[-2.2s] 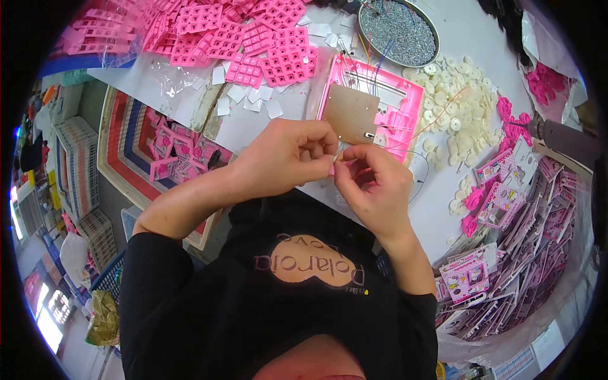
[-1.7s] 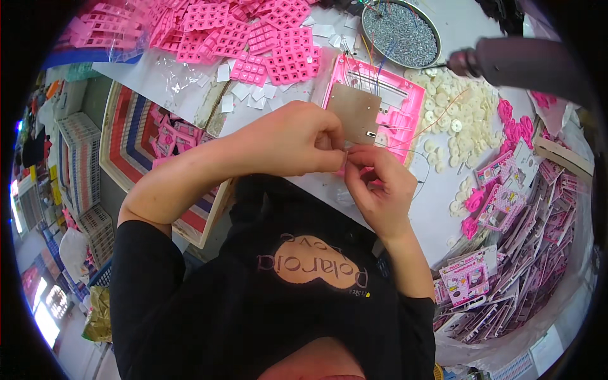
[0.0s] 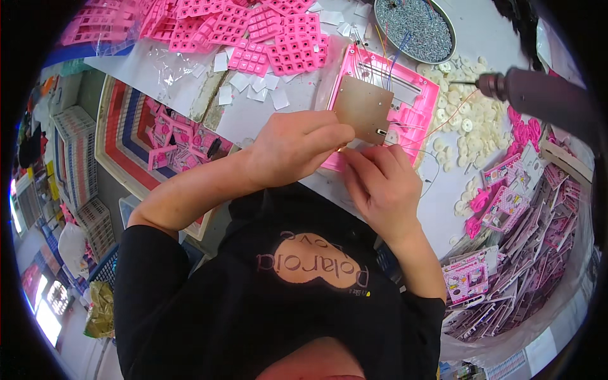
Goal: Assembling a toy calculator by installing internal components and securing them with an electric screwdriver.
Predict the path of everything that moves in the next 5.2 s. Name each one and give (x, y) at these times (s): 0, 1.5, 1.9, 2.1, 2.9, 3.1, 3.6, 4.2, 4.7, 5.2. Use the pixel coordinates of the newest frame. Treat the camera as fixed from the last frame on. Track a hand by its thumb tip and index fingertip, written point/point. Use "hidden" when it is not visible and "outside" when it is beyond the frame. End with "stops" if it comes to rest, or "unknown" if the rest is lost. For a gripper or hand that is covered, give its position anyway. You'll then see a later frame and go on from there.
orange wire with metal contact: (342, 148) (319, 102) (330, 114) (356, 137) (381, 180) (379, 180) (377, 177) (388, 182) (381, 175) (373, 166)
left hand: (336, 145)/(349, 136) (311, 107)/(323, 86) (324, 121)/(347, 95) (348, 153)/(368, 112) (353, 187)/(372, 176) (350, 183)/(366, 175) (348, 181)/(368, 175) (351, 192)/(386, 185) (353, 185)/(386, 182) (379, 56)/(381, 47)
right hand: (350, 167)/(351, 152) (354, 173)/(339, 144) (354, 171)/(350, 155) (381, 171)/(375, 148) (396, 192)/(397, 180) (393, 192)/(393, 181) (393, 192)/(392, 183) (392, 198)/(393, 184) (389, 75)/(400, 78) (381, 117)/(374, 102)

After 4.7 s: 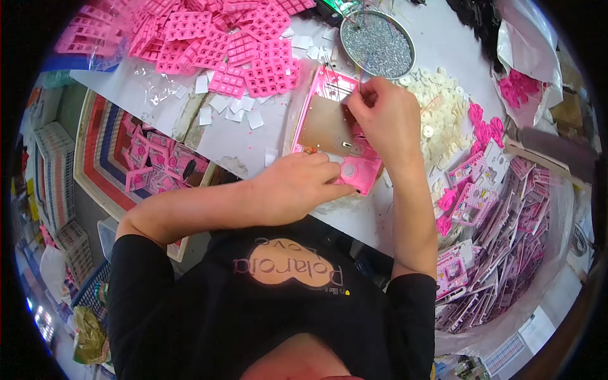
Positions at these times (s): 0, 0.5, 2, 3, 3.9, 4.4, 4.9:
left hand: (325, 195)/(354, 189) (345, 76)/(346, 68) (350, 113)/(352, 107) (349, 111)/(350, 103) (354, 99)/(350, 97) (357, 101)/(350, 97) (351, 107)/(355, 101)
right hand: (354, 93)/(365, 94) (347, 131)/(341, 118) (359, 137)/(367, 136) (358, 138)/(365, 141) (366, 125)/(372, 119) (366, 139)/(365, 127) (366, 139)/(362, 120)

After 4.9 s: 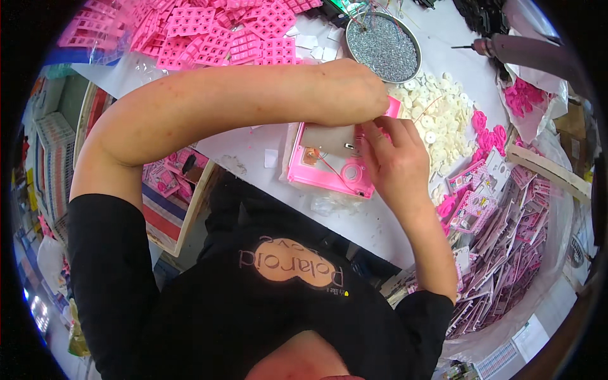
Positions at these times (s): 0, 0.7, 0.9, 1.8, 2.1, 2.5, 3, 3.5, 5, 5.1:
black plastic module: hidden hidden hidden hidden hidden (414, 10) (362, 115) (364, 136) (342, 136) (341, 136)
left hand: (353, 109)/(357, 103) (336, 73)/(317, 60) (333, 77)/(325, 64) (331, 113)/(337, 106) (328, 112)/(328, 105) (324, 107)/(325, 100) (316, 100)/(318, 95) (327, 99)/(328, 94) (324, 121)/(328, 114) (323, 121)/(328, 114)
right hand: (368, 143)/(364, 123) (369, 151)/(364, 134) (372, 113)/(369, 100) (370, 91)/(375, 61) (417, 8)/outside (416, 19)/(436, 13) (381, 142)/(394, 116) (389, 156)/(391, 124) (361, 152)/(362, 120) (361, 153)/(361, 121)

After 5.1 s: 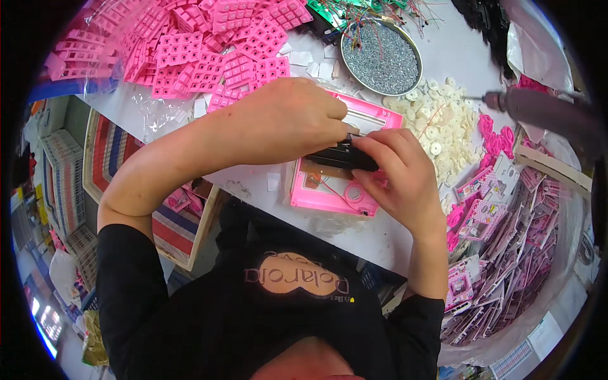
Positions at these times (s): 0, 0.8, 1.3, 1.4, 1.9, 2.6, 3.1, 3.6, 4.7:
black plastic module: (343, 155) (344, 153) (341, 154) (340, 155) (353, 152) (353, 152) (353, 152) (359, 153) (351, 153)
gray electric screwdriver: (548, 112) (548, 112) (548, 112) (548, 112) (548, 112) (537, 110) (521, 249) (521, 223) (489, 211)
left hand: (322, 144)/(327, 136) (341, 138)/(335, 128) (340, 139)/(334, 131) (341, 138)/(334, 131) (370, 72)/(365, 70) (392, 66)/(387, 60) (356, 166)/(361, 158) (343, 142)/(343, 123) (329, 171)/(343, 141)
right hand: (364, 172)/(361, 142) (367, 175)/(359, 144) (361, 179)/(356, 147) (362, 178)/(359, 145) (563, 178)/(567, 148) (512, 95)/(519, 55) (487, 267)/(538, 215) (483, 215)/(518, 166) (394, 173)/(433, 138)

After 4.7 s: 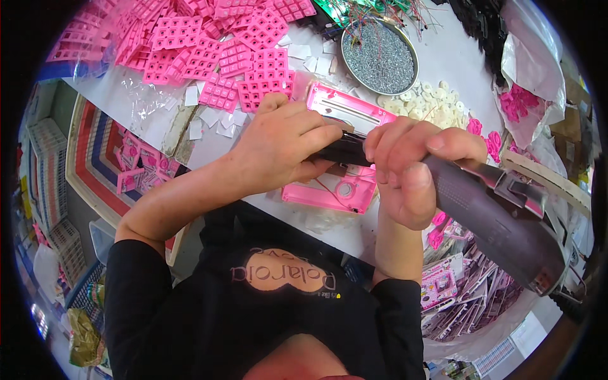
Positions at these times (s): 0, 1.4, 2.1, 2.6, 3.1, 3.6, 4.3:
black plastic module: (344, 149) (355, 114) (355, 112) (371, 115) stops
gray electric screwdriver: (480, 211) (566, 142) (566, 142) (530, 138) (518, 216) (515, 205) (507, 139)
left hand: (321, 166)/(338, 136) (320, 158)/(325, 107) (328, 121)/(332, 97) (384, 59)/(380, 58) (359, 144)/(364, 138) (359, 137)/(367, 121) (352, 130)/(362, 112)
right hand: (397, 171)/(437, 139) (376, 110)/(382, 108) (364, 129)/(366, 106) (547, 178)/(525, 46) (523, 224)/(533, 182) (504, 181)/(513, 154) (465, 100)/(469, 89)

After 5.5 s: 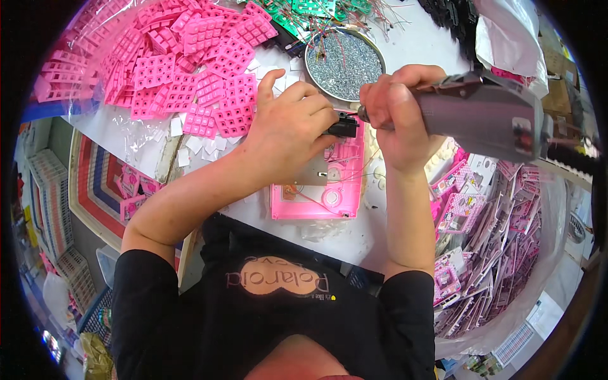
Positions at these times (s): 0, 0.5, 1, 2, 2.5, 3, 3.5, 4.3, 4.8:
pink calculator housing with circuit board: (318, 167) (327, 169) (143, 228) hidden hidden hidden hidden hidden hidden
black plastic module: (339, 125) (344, 127) (133, 202) hidden hidden hidden hidden hidden hidden
gray electric screwdriver: (465, 114) (463, 75) (497, 62) stops
round pink plastic dial: hidden hidden (458, 123) (336, 168) (333, 170) (330, 174) stops
pink calculator front shell with cutouts: hidden hidden hidden hidden hidden (325, 80) (336, 164) (255, 130) (283, 135)
printed pink faceplate card: hidden hidden hidden hidden hidden hidden hidden (459, 209) (491, 203)
left hand: (328, 141)/(330, 123) (328, 137)/(336, 117) (123, 216)/(122, 198) (308, 222)/(326, 187) unknown
right hand: (386, 86)/(396, 79) (427, 94)/(396, 60) (457, 124)/(462, 124) (339, 184)/(338, 172) (334, 182)/(337, 176) (340, 181)/(350, 111) (364, 185)/(348, 157) (472, 204)/(475, 188) (514, 217)/(517, 212)

